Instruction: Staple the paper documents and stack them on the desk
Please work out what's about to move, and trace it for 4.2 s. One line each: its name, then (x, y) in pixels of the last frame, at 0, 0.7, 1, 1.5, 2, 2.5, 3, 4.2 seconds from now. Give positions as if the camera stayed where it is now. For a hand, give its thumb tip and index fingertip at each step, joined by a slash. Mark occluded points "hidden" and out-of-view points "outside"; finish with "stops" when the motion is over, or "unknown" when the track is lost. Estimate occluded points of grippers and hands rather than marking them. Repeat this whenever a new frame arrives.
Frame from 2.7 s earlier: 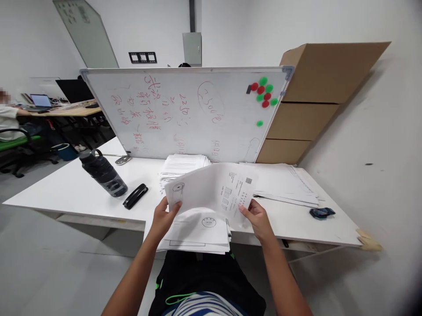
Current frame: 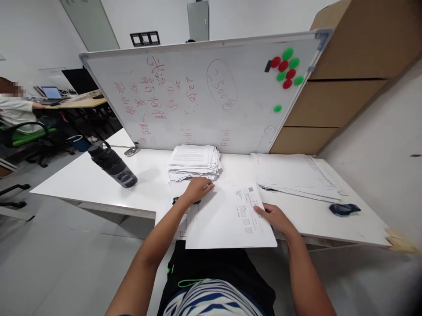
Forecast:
black stapler: (185, 201) (184, 199) (183, 199) (198, 199) (190, 200) (191, 199) (138, 222) hidden
paper document with QR code: (229, 217) (230, 197) (233, 198) (232, 212) (256, 203) (242, 205) (198, 214) (210, 236)
left hand: (213, 183)/(213, 185) (212, 184)/(209, 187) (211, 184)/(209, 187) (202, 189)/(201, 186) (186, 203)/(186, 195) (186, 202)/(186, 194) (138, 226)/(133, 220) unknown
right hand: (256, 206)/(254, 210) (258, 209)/(257, 212) (258, 208)/(257, 212) (257, 208)/(253, 205) (291, 202)/(289, 199) (280, 206)/(278, 203) (240, 204)/(238, 200) (277, 176)/(282, 169)

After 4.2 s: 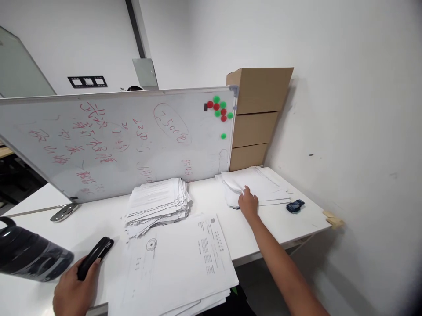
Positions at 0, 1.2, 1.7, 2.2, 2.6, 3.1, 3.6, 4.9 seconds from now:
black stapler: hidden (95, 258) (90, 264) (81, 274) stops
paper document with letterhead and oval stamp: (247, 183) (237, 184) (233, 183) (193, 214) (194, 237) (195, 246) (186, 242) (194, 248)
right hand: (244, 195)/(245, 187) (242, 195)/(239, 191) (241, 199)/(232, 194) (244, 204)/(236, 202) (243, 237)/(239, 225) (234, 236)/(230, 226) (229, 232)/(227, 217) (231, 239)/(229, 236)

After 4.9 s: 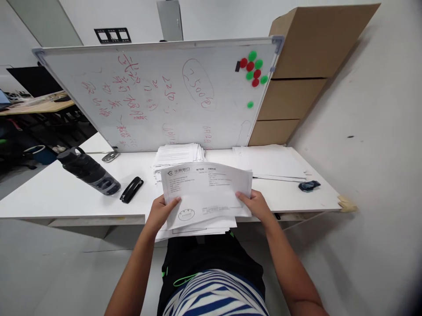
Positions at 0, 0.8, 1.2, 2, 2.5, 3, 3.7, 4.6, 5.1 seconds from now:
black stapler: (131, 190) (131, 190) (133, 186) (180, 186) (188, 189) (193, 189) stops
paper document with letterhead and oval stamp: (206, 192) (216, 193) (234, 179) (229, 187) (222, 201) stops
left hand: (180, 197)/(178, 195) (169, 197)/(167, 195) (137, 188)/(126, 185) (180, 188)/(177, 183) (188, 193)/(185, 188) (194, 180)/(193, 176) (197, 175)/(200, 174) (199, 179)/(204, 179) (197, 177)/(202, 174)
right hand: (237, 191)/(236, 191) (242, 193)/(241, 192) (252, 186)/(252, 185) (252, 189)/(250, 187) (244, 194)/(242, 195) (246, 187)/(243, 192) (246, 189)/(244, 191) (246, 189)/(244, 192) (243, 189)/(241, 188)

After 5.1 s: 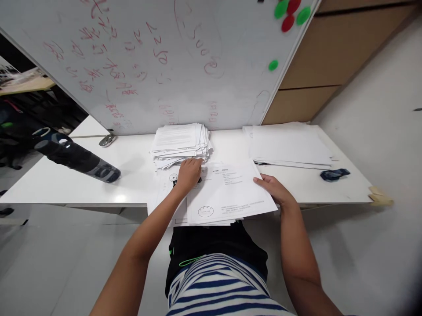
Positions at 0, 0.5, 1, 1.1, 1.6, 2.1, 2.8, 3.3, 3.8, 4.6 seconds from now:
black stapler: (196, 181) (189, 181) (187, 179) (187, 179) (150, 178) (134, 177) stops
paper document with letterhead and oval stamp: (229, 191) (228, 189) (245, 187) (244, 187) (220, 191) (200, 192) stops
left hand: (199, 165)/(204, 161) (188, 185)/(187, 177) (187, 183)/(186, 175) (187, 182)/(185, 175) (153, 182)/(147, 177) (137, 178)/(131, 175) stops
right hand: (253, 179)/(249, 177) (253, 179)/(249, 177) (284, 181)/(280, 179) (280, 183)/(277, 182) (251, 187)/(248, 187) (238, 171)/(240, 166) (267, 152)/(266, 146) (276, 154)/(274, 144) (268, 154)/(268, 146) (259, 157)/(259, 151)

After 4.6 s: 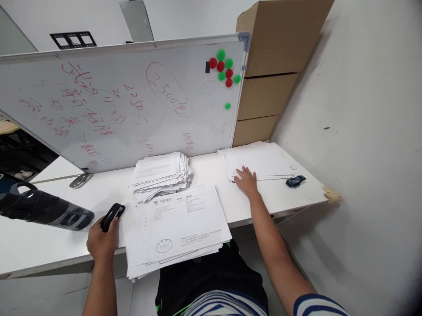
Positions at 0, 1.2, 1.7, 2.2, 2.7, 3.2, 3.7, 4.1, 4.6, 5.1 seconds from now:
black stapler: (113, 217) (98, 232) (98, 232) (98, 232) (98, 232) (98, 232) (108, 221) (135, 229) (145, 225) (156, 224)
mostly blank paper document with printed table: (256, 162) (194, 194) (185, 195) (185, 208) (187, 218) (194, 222) (196, 229) (199, 230) (210, 227) (200, 236)
left hand: (116, 217)/(106, 216) (168, 230)/(172, 214) (158, 224)/(160, 217) (157, 227)/(161, 219) (151, 230)/(154, 224) (142, 223)/(147, 216) (112, 221)/(106, 218) (137, 227)/(134, 219) (148, 223)/(146, 216) (165, 220)/(162, 210)
right hand: (236, 177)/(236, 171) (253, 193)/(247, 182) (232, 203)/(229, 192) (220, 205)/(217, 200) (222, 214)/(220, 209) (226, 219)/(223, 215) (225, 228)/(224, 223) (228, 230)/(227, 225) (240, 229)/(238, 225) (231, 231)/(228, 227)

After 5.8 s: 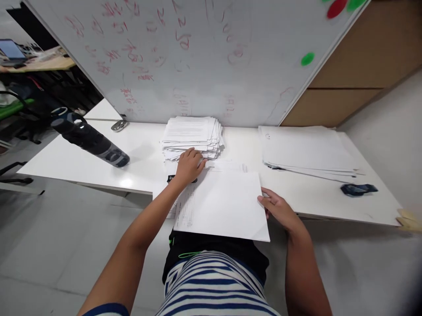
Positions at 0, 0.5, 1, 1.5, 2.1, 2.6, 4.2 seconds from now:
black stapler: (179, 179) (177, 179) (181, 185) (182, 185) (172, 179) (142, 166) (144, 165)
mostly blank paper document with printed table: (221, 203) (222, 206) (221, 203) (257, 181) (238, 188) (207, 189) (201, 190)
left hand: (204, 161)/(204, 158) (205, 161)/(204, 161) (180, 165)/(184, 165) (183, 177)/(185, 176) (175, 179)/(172, 174) (147, 166)/(140, 165) (147, 164)/(140, 164)
right hand: (257, 196)/(255, 188) (255, 197)/(253, 190) (257, 200)/(255, 201) (315, 186)/(313, 183) (280, 192)/(278, 189) (239, 181)/(242, 172) (271, 155)/(282, 149)

